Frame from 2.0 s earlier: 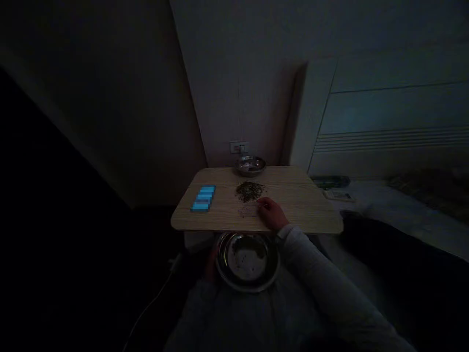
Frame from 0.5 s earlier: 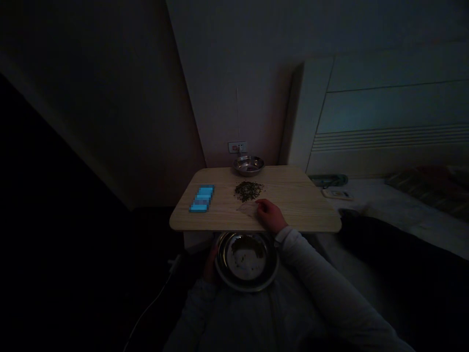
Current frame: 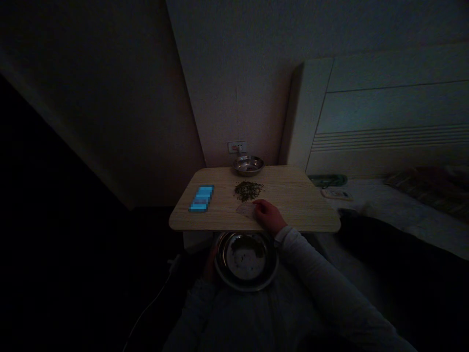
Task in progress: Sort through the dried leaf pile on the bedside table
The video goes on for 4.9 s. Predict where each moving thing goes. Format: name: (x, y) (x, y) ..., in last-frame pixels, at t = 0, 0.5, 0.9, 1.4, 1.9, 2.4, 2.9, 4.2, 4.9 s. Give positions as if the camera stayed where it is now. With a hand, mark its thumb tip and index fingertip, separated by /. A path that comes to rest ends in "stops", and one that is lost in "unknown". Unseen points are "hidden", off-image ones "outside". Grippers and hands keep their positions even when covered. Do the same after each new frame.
clear plastic scraper: (245, 209) (246, 206) (245, 206) (245, 207) (240, 208) (238, 216) (245, 208) (250, 199) (251, 199)
right hand: (256, 210)/(251, 205) (256, 207)/(251, 202) (256, 205)/(251, 201) (255, 207)/(250, 203) (250, 205)/(245, 202) (245, 211)/(240, 208) (253, 206)/(249, 202) (260, 202)/(253, 197) (261, 203)/(254, 198)

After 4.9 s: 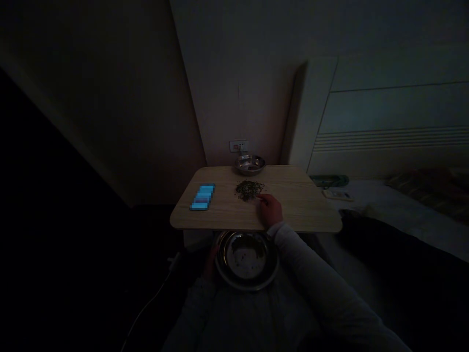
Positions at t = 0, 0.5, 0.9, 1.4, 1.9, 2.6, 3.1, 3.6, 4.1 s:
clear plastic scraper: (252, 198) (250, 199) (248, 198) (243, 194) (239, 196) (240, 202) (231, 210) (236, 209) (249, 208)
right hand: (262, 202)/(255, 197) (259, 204)/(250, 198) (257, 204)/(249, 198) (253, 202)/(245, 196) (250, 204)/(242, 199) (252, 205)/(244, 200) (239, 210)/(238, 210) (241, 210)/(244, 213) (257, 210)/(259, 212)

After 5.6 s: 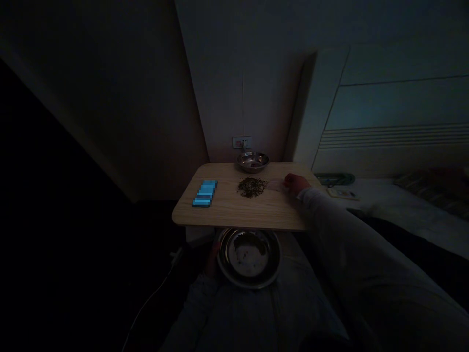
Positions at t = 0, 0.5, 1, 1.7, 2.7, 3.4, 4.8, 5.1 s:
clear plastic scraper: (276, 185) (276, 178) (271, 183) (254, 188) (256, 202) (261, 210) (247, 202) (245, 205)
right hand: (284, 184)/(284, 184) (284, 178)/(284, 178) (279, 186)/(277, 186) (261, 191)/(259, 191) (266, 200)/(266, 202) (272, 208)/(273, 211) (257, 204)/(254, 204) (256, 206)/(254, 207)

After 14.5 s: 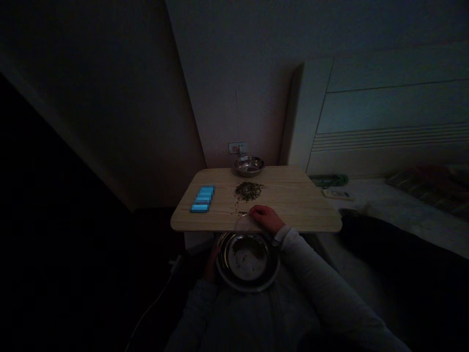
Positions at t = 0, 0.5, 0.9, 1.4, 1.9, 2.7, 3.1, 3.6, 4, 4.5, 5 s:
clear plastic scraper: (244, 222) (245, 207) (244, 209) (243, 216) (245, 208) (246, 206) (239, 205) (235, 211) (235, 214) (236, 218) (246, 207)
right hand: (251, 215)/(249, 217) (256, 207)/(252, 206) (255, 209)/(252, 209) (252, 211)/(252, 214) (256, 208)/(253, 209) (257, 207)/(253, 205) (247, 206)/(244, 204) (246, 208)/(241, 207) (245, 209)/(241, 209) (244, 211)/(242, 212) (255, 207)/(253, 208)

